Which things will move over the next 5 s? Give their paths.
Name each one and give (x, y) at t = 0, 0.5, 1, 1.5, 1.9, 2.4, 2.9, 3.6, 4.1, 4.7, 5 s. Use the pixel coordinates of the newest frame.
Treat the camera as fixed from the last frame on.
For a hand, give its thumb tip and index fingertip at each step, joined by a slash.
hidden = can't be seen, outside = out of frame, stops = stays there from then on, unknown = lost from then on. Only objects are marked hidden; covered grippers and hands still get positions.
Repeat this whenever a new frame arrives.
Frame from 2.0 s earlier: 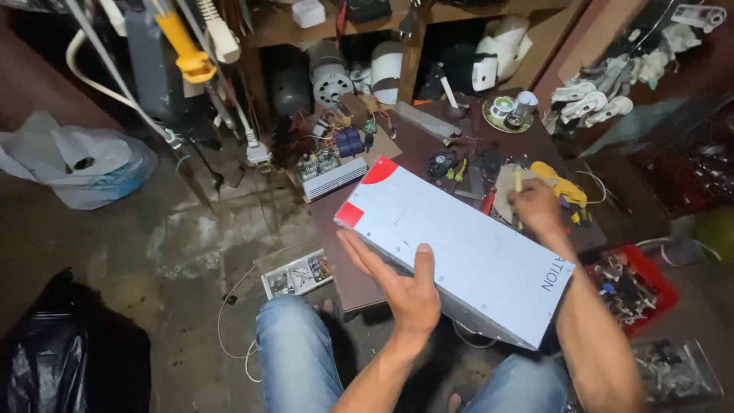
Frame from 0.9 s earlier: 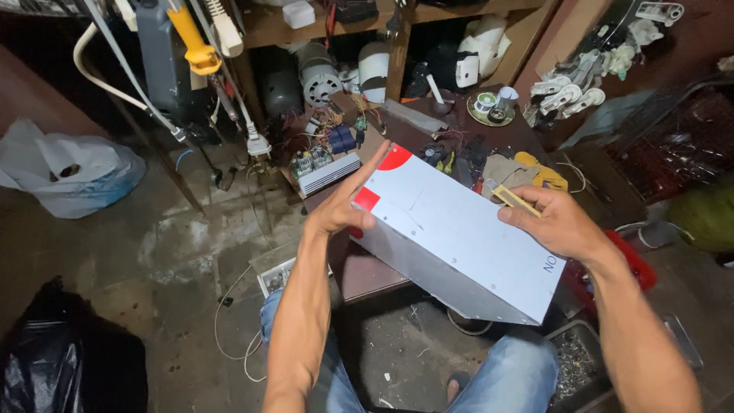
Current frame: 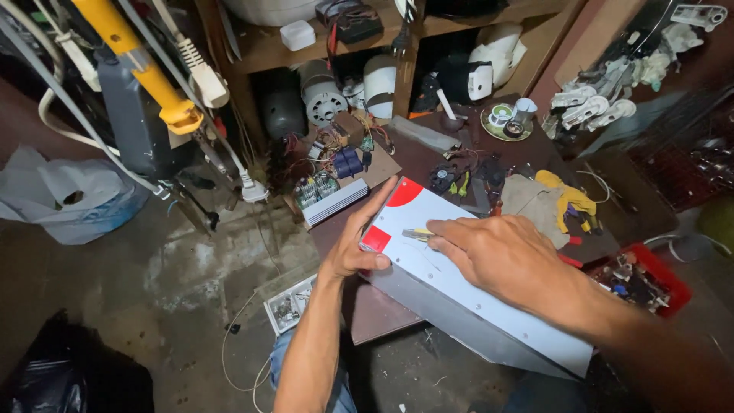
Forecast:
yellow utility knife: (429, 236) (423, 233) (419, 235) (416, 235) (416, 236) (420, 238) (425, 239) (437, 246) (440, 249) stops
left hand: (393, 272)/(398, 179) (391, 271)/(396, 179) (390, 269)/(395, 179) (390, 271)/(394, 180) (393, 273)/(398, 182) (392, 271)/(398, 183) (392, 271)/(399, 182) (394, 271)/(399, 182) (390, 259)/(397, 182) stops
right hand: (441, 239)/(431, 236) (426, 235)/(437, 249) (422, 241)/(435, 252) (422, 246)/(431, 253) (425, 244)/(427, 245) (443, 246)/(430, 235) (454, 251)/(437, 238) (467, 258)/(452, 242) (479, 266)/(454, 241) (480, 267)/(461, 254) (469, 263)/(468, 265)

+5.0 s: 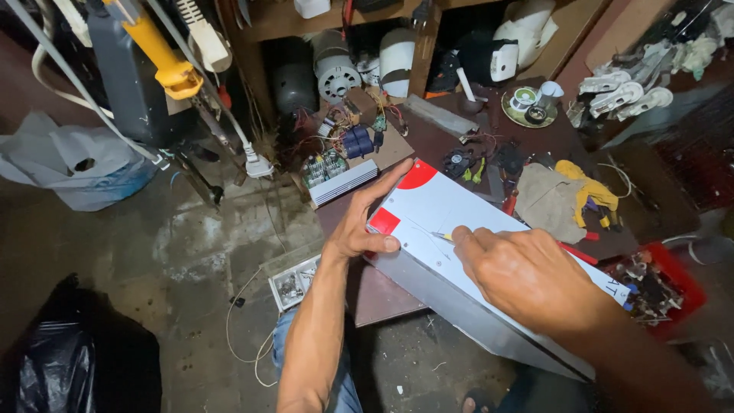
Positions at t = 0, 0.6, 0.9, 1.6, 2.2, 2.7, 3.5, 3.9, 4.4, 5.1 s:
yellow utility knife: (452, 239) (455, 239) (457, 240) (430, 220) (423, 218) (417, 218) (443, 233) (449, 237) (453, 228) (425, 217)
right hand: (480, 254)/(479, 257) (475, 258)/(483, 257) (475, 262)/(476, 253) (443, 225)/(436, 228) (433, 224)/(430, 230) (444, 230)/(434, 223) (469, 246)/(468, 242) (485, 257)/(468, 238) (461, 243)/(474, 236) (433, 225)/(435, 226)

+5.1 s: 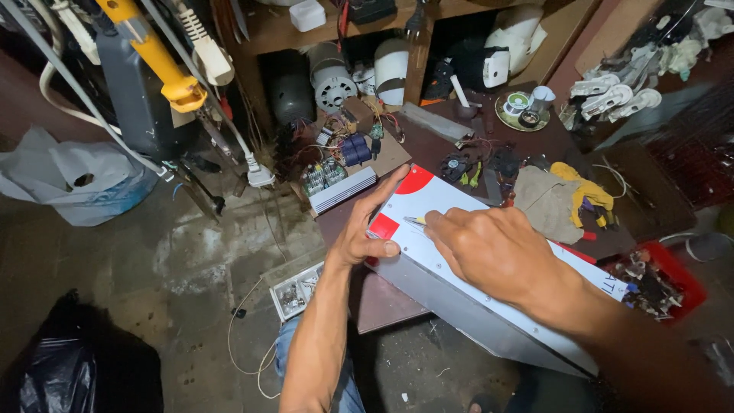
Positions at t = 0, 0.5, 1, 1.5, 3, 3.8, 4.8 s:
yellow utility knife: (425, 221) (423, 222) (418, 222) (436, 234) (463, 228) (420, 221) (425, 229)
right hand: (434, 229)/(436, 230) (430, 232)/(433, 229) (444, 238)/(435, 226) (466, 252)/(463, 245) (474, 244)/(468, 230) (434, 230)/(428, 225) (459, 246)/(448, 232)

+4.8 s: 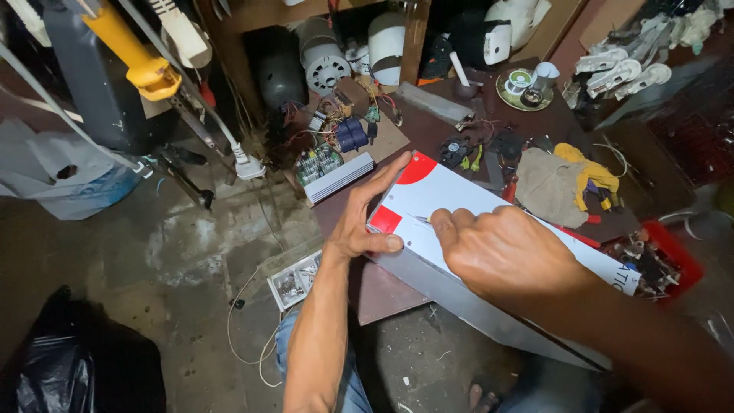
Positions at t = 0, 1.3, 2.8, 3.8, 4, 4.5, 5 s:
yellow utility knife: (430, 220) (455, 232) (427, 214) (450, 233) stops
right hand: (466, 238)/(454, 223) (487, 250)/(470, 228) (444, 227)/(434, 213) (481, 248)/(472, 236) (489, 249)/(472, 229) (493, 253)/(473, 229) (488, 250)/(483, 260)

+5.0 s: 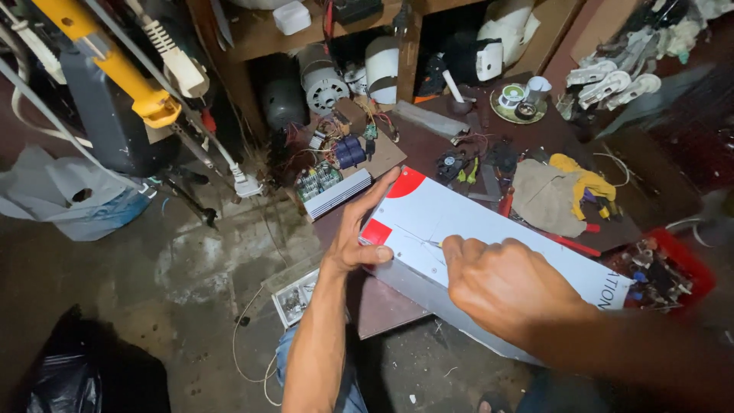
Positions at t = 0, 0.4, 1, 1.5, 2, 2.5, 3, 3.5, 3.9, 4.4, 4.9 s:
white box with red lettering: (477, 271) (479, 273) (484, 277) (479, 292) (464, 294) (463, 290) (473, 229) (471, 234) (511, 268) (577, 288) (494, 309)
yellow utility knife: (442, 244) (446, 247) (630, 357) (624, 373) (618, 304) (507, 260) (499, 226) (513, 237) (670, 308) (632, 301) (605, 296)
left hand: (386, 252)/(396, 171) (391, 266)/(399, 174) (381, 252)/(390, 172) (368, 266)/(381, 179) (357, 276)/(370, 184) (354, 293)/(347, 193) (434, 322)/(345, 248) (455, 327)/(363, 265) (609, 377)/(629, 379) outside outside
right hand: (479, 261)/(476, 271) (471, 262)/(459, 247) (663, 333)/(645, 322) (650, 344)/(628, 337) (598, 305)/(608, 275) (507, 276)/(508, 251) (493, 230)/(496, 206) (503, 240)/(505, 221) (614, 306)/(691, 313) (730, 297)/(728, 274) (636, 274)/(601, 259)

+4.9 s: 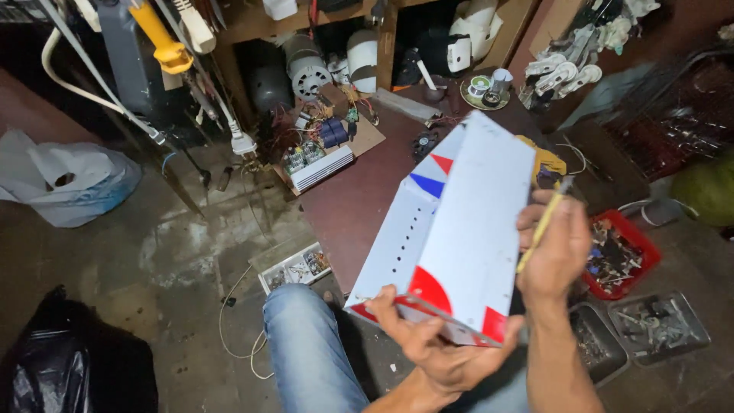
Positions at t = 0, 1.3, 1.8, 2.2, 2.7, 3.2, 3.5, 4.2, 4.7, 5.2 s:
white box with red lettering: (453, 235) (420, 208) (439, 120) (434, 106) (441, 108) (450, 185) (440, 216) (415, 211) (412, 206) (410, 204)
yellow utility knife: (541, 226) (504, 216) (498, 232) (491, 213) (448, 212) (486, 301) (463, 341) (454, 289) (445, 235) (417, 235)
left hand: (519, 326)/(439, 326) (376, 248)/(373, 276) (416, 20)/(409, 49) (407, 18)/(402, 41) (406, 18)/(403, 41) (425, 97)/(440, 115) (398, 277)/(422, 277) (361, 281)/(372, 304) (345, 242)/(362, 230) (391, 189)/(389, 213)
right hand: (563, 204)/(539, 197) (514, 193)/(503, 192) (490, 210)/(486, 220) (457, 204)/(483, 189) (407, 200)/(447, 206) (498, 229)/(487, 262) (462, 277)/(452, 283) (466, 286)/(459, 280) (450, 246)/(441, 224) (430, 243)/(413, 227)

